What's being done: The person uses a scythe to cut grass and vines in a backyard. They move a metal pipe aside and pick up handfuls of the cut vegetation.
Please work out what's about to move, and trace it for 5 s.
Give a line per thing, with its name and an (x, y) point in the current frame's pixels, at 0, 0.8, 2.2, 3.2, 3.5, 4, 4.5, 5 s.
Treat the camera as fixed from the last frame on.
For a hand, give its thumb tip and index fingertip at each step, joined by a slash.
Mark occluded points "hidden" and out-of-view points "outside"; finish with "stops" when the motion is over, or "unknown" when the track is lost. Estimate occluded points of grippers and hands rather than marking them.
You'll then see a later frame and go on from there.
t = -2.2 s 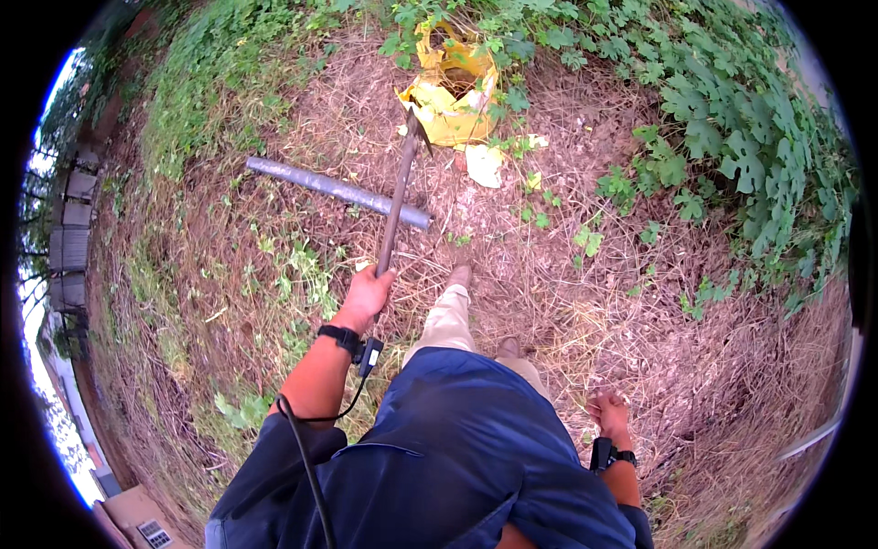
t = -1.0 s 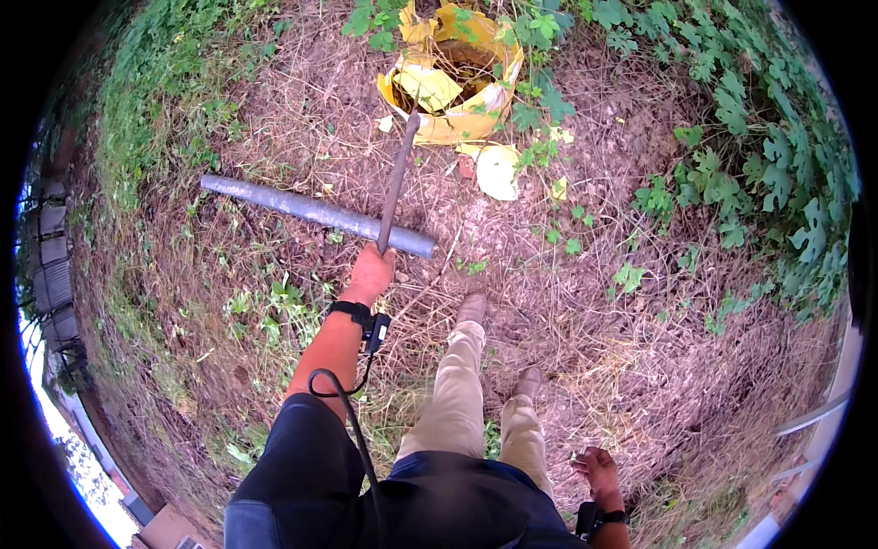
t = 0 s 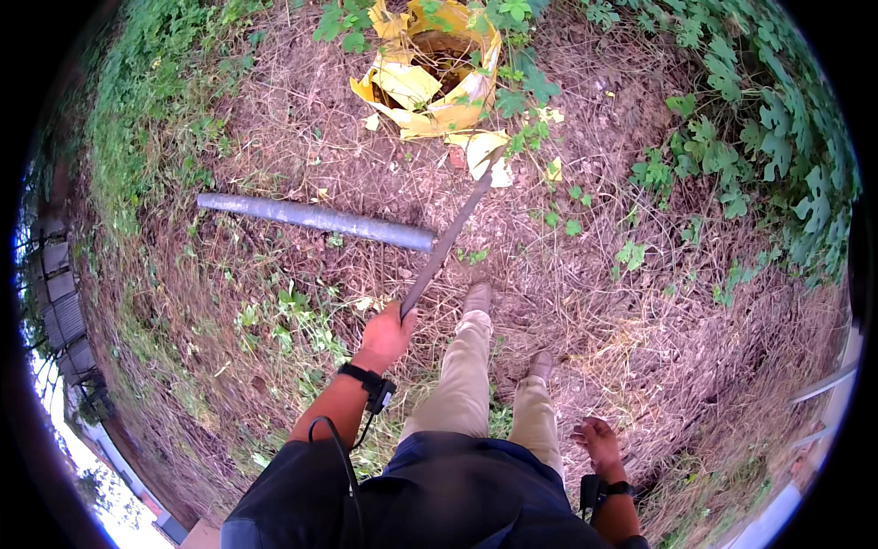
wooden-handled scythe: (447, 240) (448, 288) (429, 92) (407, 92) (419, 97) (416, 93) (398, 92) (365, 90)
left hand: (414, 314)/(399, 317) (420, 353)/(406, 356) (410, 125)/(406, 130) (391, 111)/(385, 111) (406, 114)/(401, 122) (407, 113)/(407, 120) (391, 141)/(389, 148) (373, 184)/(370, 189)
right hand: (585, 426)/(584, 423) (586, 406)/(587, 402) (613, 355)/(610, 354) (598, 334)/(595, 337) (596, 340)/(593, 343) (596, 324)/(594, 327) (605, 303)/(602, 302) (631, 287)/(625, 287)

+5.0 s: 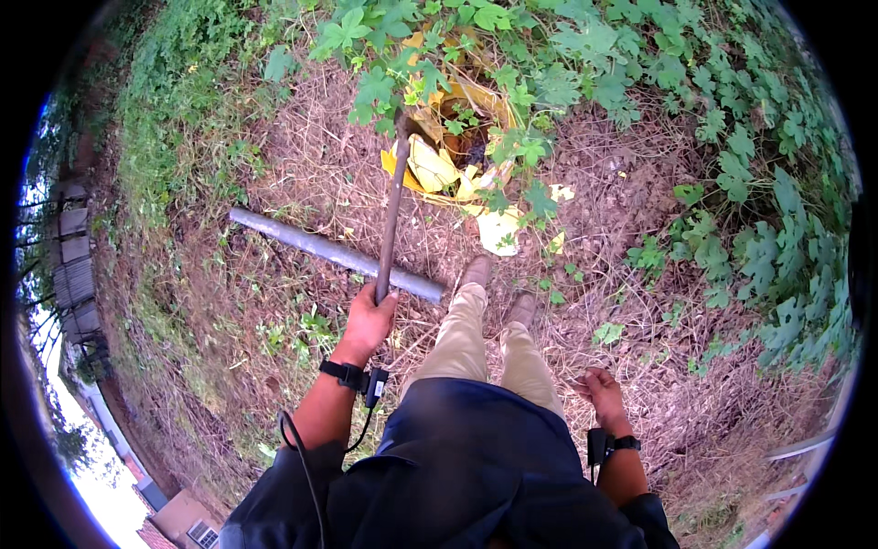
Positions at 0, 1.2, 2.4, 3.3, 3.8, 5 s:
wooden-handled scythe: (394, 206) (385, 285) (447, 326) (597, 371) (654, 364) (745, 445)
left hand: (396, 293)/(393, 293) (377, 351)/(375, 345) (405, 371)/(399, 366) (556, 392)/(549, 394) (626, 385)/(623, 391) (724, 469)/(723, 469)
right hand: (589, 374)/(586, 372) (600, 376)/(599, 372) (552, 456)/(551, 451) (541, 495)/(540, 490) (611, 493)/(606, 488) (725, 467)/(722, 459)

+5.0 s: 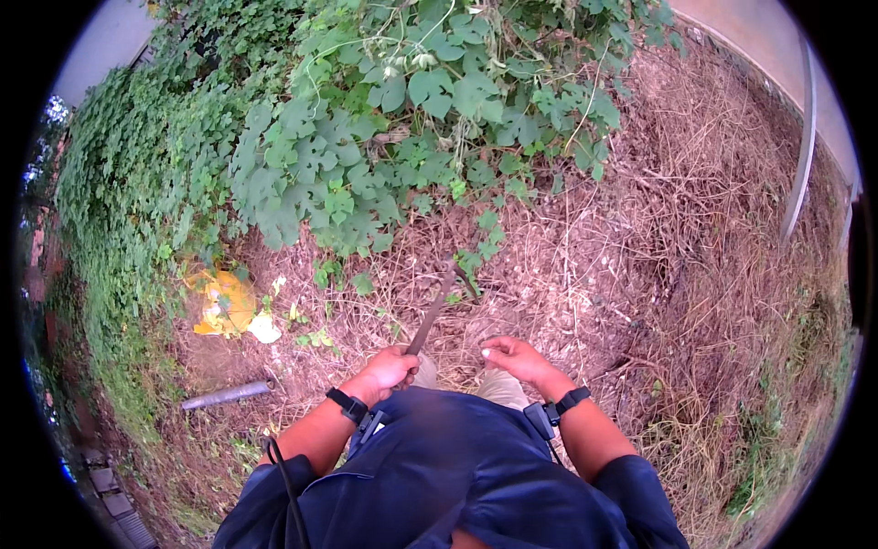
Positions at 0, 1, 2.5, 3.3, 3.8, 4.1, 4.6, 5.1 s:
wooden-handled scythe: (434, 313) (408, 300) (383, 317) (317, 269) (392, 265) (358, 263) (393, 239) (438, 226)
left hand: (420, 360)/(418, 362) (363, 370)/(358, 364) (488, 470)/(496, 471) (489, 476)/(497, 476) (478, 468)/(485, 469) (473, 469)/(481, 470) (401, 381)/(390, 384) (396, 286)/(371, 279)
right hand: (486, 355)/(485, 349) (428, 324)/(436, 333) (411, 311)/(421, 302) (348, 272)/(361, 272) (429, 264)/(442, 255) (389, 262)/(399, 263) (445, 250)/(458, 252) (494, 251)/(517, 256)

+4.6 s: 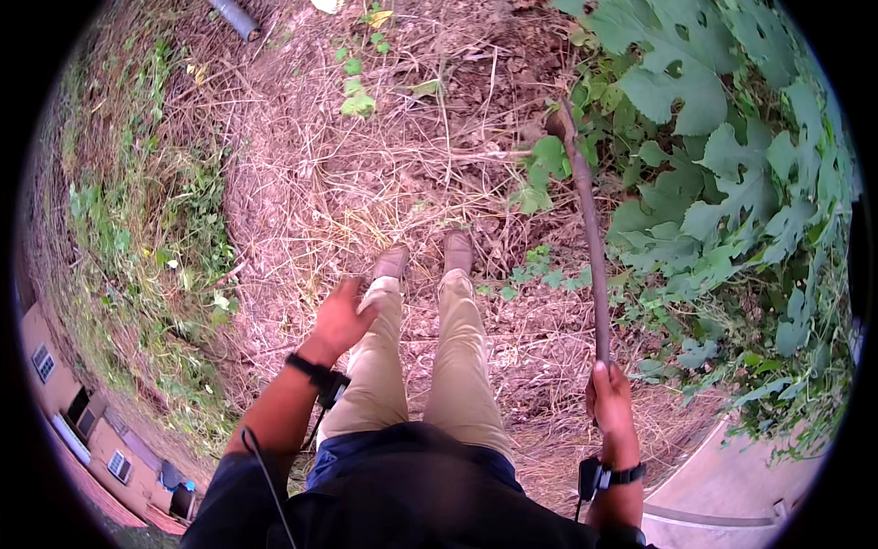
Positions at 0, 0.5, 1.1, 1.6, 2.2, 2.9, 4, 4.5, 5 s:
wooden-handled scythe: (594, 240) (615, 310) (635, 200) (532, 253) (562, 396) (586, 349) (573, 278) (335, 282) (279, 276)
bunch of vine stems: hidden (537, 214) (494, 277) (495, 294) (467, 316) (480, 290) (465, 321) (465, 357) (444, 355)
left hand: (376, 306)/(358, 277) (508, 224)/(506, 172) (483, 322)/(472, 310) (466, 328)/(467, 315) (444, 339)/(442, 298) (466, 303)/(456, 296) (447, 351)/(435, 347) (455, 386)/(452, 382) (464, 394)/(465, 391)
right hand: (598, 364)/(595, 381) (605, 461)/(597, 475) (631, 362)/(629, 379) (595, 319)/(606, 328) (574, 496)/(580, 503) (627, 468)/(624, 463) (608, 416)/(608, 421) (415, 333)/(432, 331) (315, 281)/(336, 277)

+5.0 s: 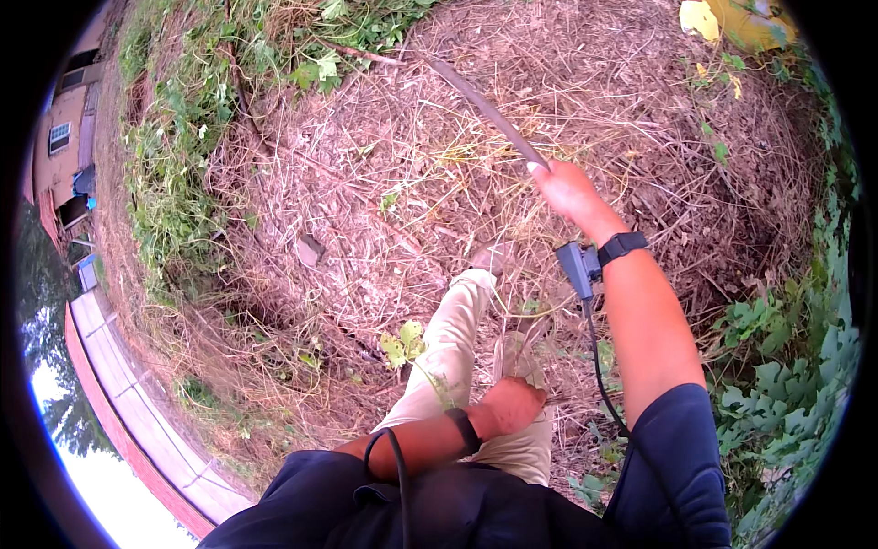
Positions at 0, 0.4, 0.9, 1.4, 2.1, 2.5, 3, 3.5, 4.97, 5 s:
wooden-handled scythe: (494, 115) (647, 260) (605, 141) (585, 282) (658, 306) (585, 303) (643, 435) (641, 485) (633, 510) (634, 510)
bunch of vine stems: (528, 350) (546, 358) (538, 362) (570, 363) (588, 373) (574, 384) (587, 386) (619, 406) (522, 500) (517, 502)
left hand: (530, 406)/(528, 402) (544, 428)/(537, 424) (536, 425)/(534, 418) (538, 394)/(540, 388) (549, 409)/(548, 406) (541, 404)/(546, 399) (555, 384)/(562, 378) (586, 422)/(592, 397) (430, 453)/(431, 438) (446, 452)/(448, 437)
right hand: (535, 166)/(544, 187) (668, 367)/(669, 387) (610, 214)/(605, 236) (589, 385)/(589, 397) (628, 396)/(619, 398) (592, 349)/(592, 365) (639, 520)/(641, 529) outside (573, 507)/(566, 506) (571, 509)/(565, 508)

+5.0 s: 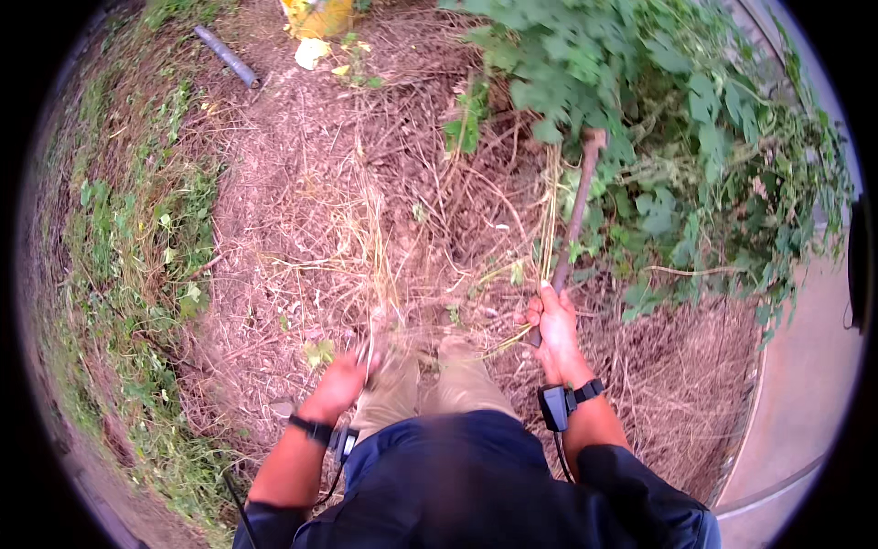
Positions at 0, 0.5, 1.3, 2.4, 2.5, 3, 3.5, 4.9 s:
wooden-handled scythe: (578, 213) (623, 228) (501, 329) (528, 175) (542, 175) (586, 277) (512, 320) (559, 224)
bunch of vine stems: (494, 343) (559, 228) (441, 372) (457, 329) (467, 331) (450, 404) (425, 401) (483, 372)
left hand: (377, 365)/(377, 361) (572, 224)/(577, 239) (429, 392)/(424, 399) (414, 417)/(417, 410) (409, 415)/(414, 406) (371, 437)/(374, 426) (402, 370)/(412, 362) (458, 434)/(466, 423)
right hand: (543, 289)/(542, 297) (567, 312)/(566, 322) (449, 447)/(451, 443) (502, 218)/(499, 227) (518, 223)/(513, 232) (539, 334)/(539, 344) (455, 427)/(458, 426) (532, 274)/(524, 275)

